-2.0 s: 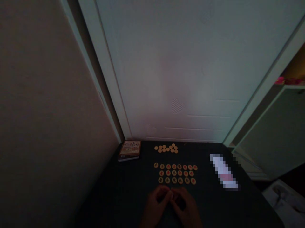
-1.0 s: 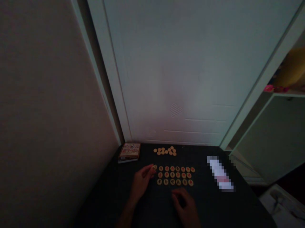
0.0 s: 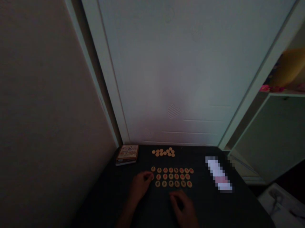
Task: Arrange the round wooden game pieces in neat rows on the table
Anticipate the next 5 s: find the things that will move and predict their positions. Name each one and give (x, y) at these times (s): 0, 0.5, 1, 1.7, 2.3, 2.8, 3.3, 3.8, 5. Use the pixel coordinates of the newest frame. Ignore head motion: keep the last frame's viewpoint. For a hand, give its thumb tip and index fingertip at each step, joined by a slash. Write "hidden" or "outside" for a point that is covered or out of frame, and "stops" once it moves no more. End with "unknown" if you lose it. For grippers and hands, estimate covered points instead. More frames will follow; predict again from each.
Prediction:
round wooden game piece: (153, 152) (153, 152) (153, 152) (153, 152) (153, 152) (154, 151) (163, 177) (167, 192) (169, 192)
left hand: (153, 175)/(154, 175) (152, 174)/(153, 175) (152, 179)/(153, 176) (153, 173)/(155, 169) (152, 160)/(154, 157) (154, 152)/(157, 150) (164, 178)/(165, 173) (171, 195)/(170, 190) (170, 195)/(170, 197)

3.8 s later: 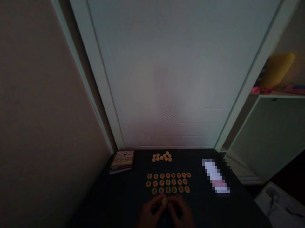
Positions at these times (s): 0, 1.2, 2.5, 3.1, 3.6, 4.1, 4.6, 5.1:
round wooden game piece: (164, 201) (166, 201) (167, 202) (167, 207) (166, 202) (166, 202) (166, 201) (167, 207)
left hand: (168, 204)/(168, 198) (167, 204)/(168, 206) (166, 205)/(168, 201) (170, 210)/(170, 204) (167, 206)/(168, 201) (166, 202)/(168, 204) (167, 207)/(168, 201) (168, 209)/(170, 205)
right hand: (169, 204)/(166, 202) (168, 205)/(166, 203) (168, 204)/(166, 204) (168, 203)/(168, 207) (168, 205)/(166, 203) (166, 207)/(164, 202) (167, 206)/(166, 203) (169, 203)/(169, 208)

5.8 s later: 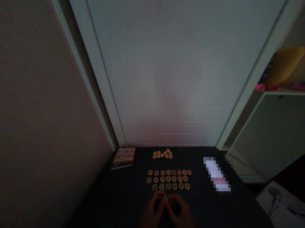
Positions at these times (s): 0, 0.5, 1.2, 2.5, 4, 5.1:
left hand: (166, 198)/(167, 199) (165, 199)/(167, 196) (168, 204)/(169, 198) (166, 197)/(168, 199) (169, 205)/(171, 199) (166, 200)/(168, 197)
right hand: (166, 204)/(165, 202) (166, 203)/(165, 198) (167, 199)/(168, 201) (165, 205)/(163, 200) (169, 199)/(168, 202) (167, 202)/(166, 198)

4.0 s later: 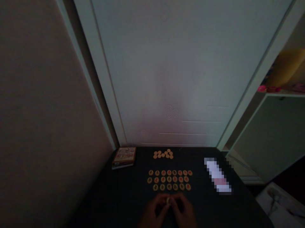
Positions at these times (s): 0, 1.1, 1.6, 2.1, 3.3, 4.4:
left hand: (171, 204)/(172, 199) (168, 200)/(169, 197) (170, 204)/(171, 198) (169, 203)/(170, 196) (169, 203)/(171, 196) (167, 198)/(168, 198)
right hand: (171, 199)/(169, 202) (168, 202)/(167, 198) (169, 200)/(169, 202) (169, 201)/(168, 199) (169, 200)/(168, 200) (167, 204)/(165, 201)

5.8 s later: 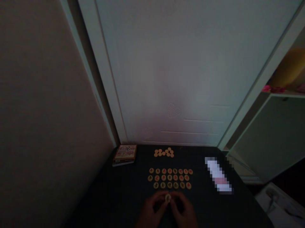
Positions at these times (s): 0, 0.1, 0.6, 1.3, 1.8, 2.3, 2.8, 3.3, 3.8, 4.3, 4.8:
round wooden game piece: (168, 198) (167, 197) (153, 185) (148, 187) stops
round wooden game piece: (156, 155) (156, 155) (156, 155) (156, 155) (156, 155) (156, 155) (156, 155) (155, 154) (165, 185) (168, 199) (167, 196)
left hand: (169, 201)/(170, 195) (169, 201)/(170, 195) (155, 187)/(154, 184) (149, 185)/(150, 186) (149, 184)/(148, 183) (150, 184)/(148, 184) (153, 164)/(154, 161) (156, 155)/(157, 153) (166, 185)/(167, 182) (169, 200)/(170, 199) (168, 199)/(169, 194)
right hand: (170, 200)/(168, 197) (169, 200)/(168, 197) (171, 199)/(169, 198) (170, 199)/(168, 199) (171, 199)/(168, 200) (171, 199)/(168, 200) (174, 197)/(171, 198) (175, 196)/(172, 197) (174, 197)/(172, 192) (169, 202)/(168, 199) (169, 200)/(168, 198)

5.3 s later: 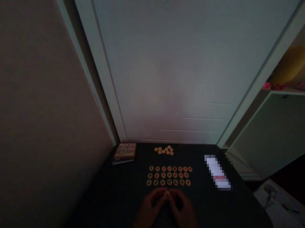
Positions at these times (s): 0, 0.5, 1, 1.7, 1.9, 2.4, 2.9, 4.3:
left hand: (167, 195)/(169, 191) (166, 194)/(168, 195) (169, 199)/(171, 194) (169, 201)/(171, 196) (169, 199)/(172, 195) (167, 197)/(169, 193) (166, 193)/(167, 194) (168, 200)/(170, 193)
right hand: (168, 197)/(167, 194) (166, 199)/(166, 197) (170, 196)/(168, 198) (170, 195)/(168, 200) (170, 195)/(168, 198) (167, 198)/(166, 196) (165, 201)/(166, 195) (168, 196)/(168, 197)

